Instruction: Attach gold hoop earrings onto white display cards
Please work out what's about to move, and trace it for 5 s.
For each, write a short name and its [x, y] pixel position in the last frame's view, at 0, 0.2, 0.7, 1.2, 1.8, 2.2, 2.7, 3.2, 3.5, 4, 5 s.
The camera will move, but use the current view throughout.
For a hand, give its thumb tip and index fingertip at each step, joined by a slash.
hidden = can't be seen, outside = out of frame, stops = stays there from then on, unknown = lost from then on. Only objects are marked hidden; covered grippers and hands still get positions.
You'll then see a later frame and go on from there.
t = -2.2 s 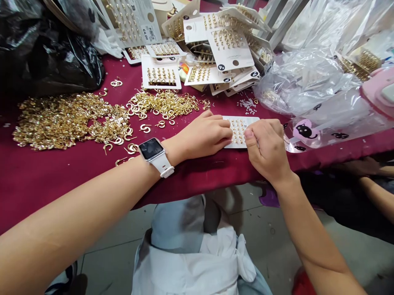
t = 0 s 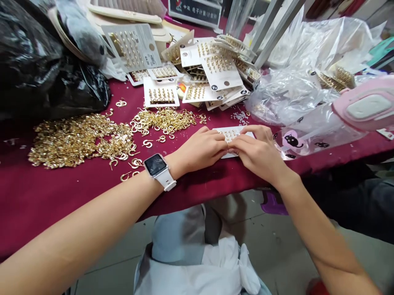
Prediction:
right hand: [232, 146]/[230, 148] [232, 146]/[229, 148] [233, 150]/[231, 150] [233, 150]/[230, 150] [239, 144]/[230, 147] [240, 142]/[233, 148] [240, 143]/[234, 149] [238, 144]/[232, 150] stops

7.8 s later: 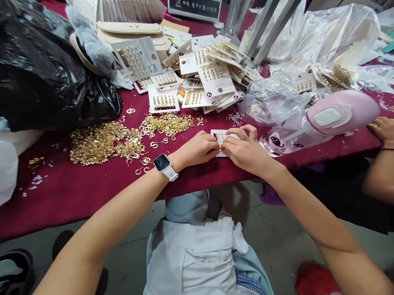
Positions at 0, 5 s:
right hand: [225, 148]/[223, 149] [172, 104]/[167, 100]

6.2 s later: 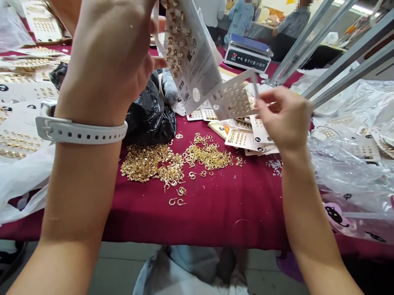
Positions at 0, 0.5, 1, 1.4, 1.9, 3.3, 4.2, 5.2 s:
white earring display card: [190, 53] [205, 71] [199, 98] [255, 144] [222, 155] [200, 134] [209, 143] [221, 177]
white card with rows of gold earrings: [234, 98] [260, 100] [263, 99] stops
gold hoop earring: hidden hidden hidden hidden hidden hidden [234, 146] [245, 185]
left hand: outside outside [190, 45]/[195, 47] [228, 66]/[240, 89] [218, 142]/[242, 148] [192, 113]/[216, 120] [200, 119]/[219, 129] [221, 156]/[238, 162]
right hand: [255, 100]/[253, 100] [263, 101]/[261, 99] [206, 129]/[198, 132] [277, 116]/[273, 127] [243, 125]/[230, 127] [225, 164]/[224, 163] [236, 144]/[238, 137] [242, 191]/[238, 198]

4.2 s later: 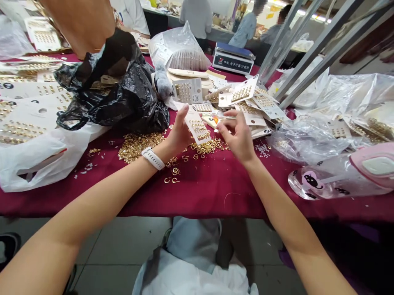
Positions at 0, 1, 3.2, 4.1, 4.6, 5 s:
white earring display card: [196, 125] [205, 146] [202, 139] [197, 130] [198, 130] [195, 127]
gold hoop earring: [217, 125] [226, 152] [217, 150] hidden hidden hidden
left hand: [185, 100]/[204, 113] [201, 123]/[219, 134] [201, 125]/[216, 127] [198, 121]/[198, 118] [190, 110]/[203, 116] [189, 116]/[207, 119]
right hand: [219, 123]/[221, 117] [224, 159]/[219, 160] [217, 152]/[217, 149] unknown

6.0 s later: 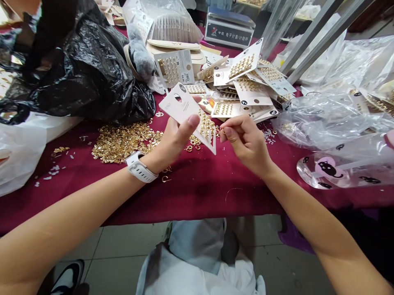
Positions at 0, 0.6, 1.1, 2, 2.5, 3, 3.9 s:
white earring display card: [194, 116] [200, 123] [198, 123] [193, 119] [195, 120] [214, 102] [228, 102]
gold hoop earring: [220, 130] [218, 134] [214, 136] hidden hidden hidden hidden
left hand: [191, 113]/[201, 101] [209, 127]/[209, 105] [199, 124]/[208, 109] [199, 119]/[200, 98] [216, 121]/[198, 101] [217, 135]/[192, 81] [211, 124]/[206, 119]
right hand: [224, 131]/[222, 131] [220, 135]/[217, 136] [218, 139]/[213, 143] [222, 138]/[207, 122] [207, 144]/[202, 127] [223, 125]/[215, 121] [217, 132]/[210, 124]

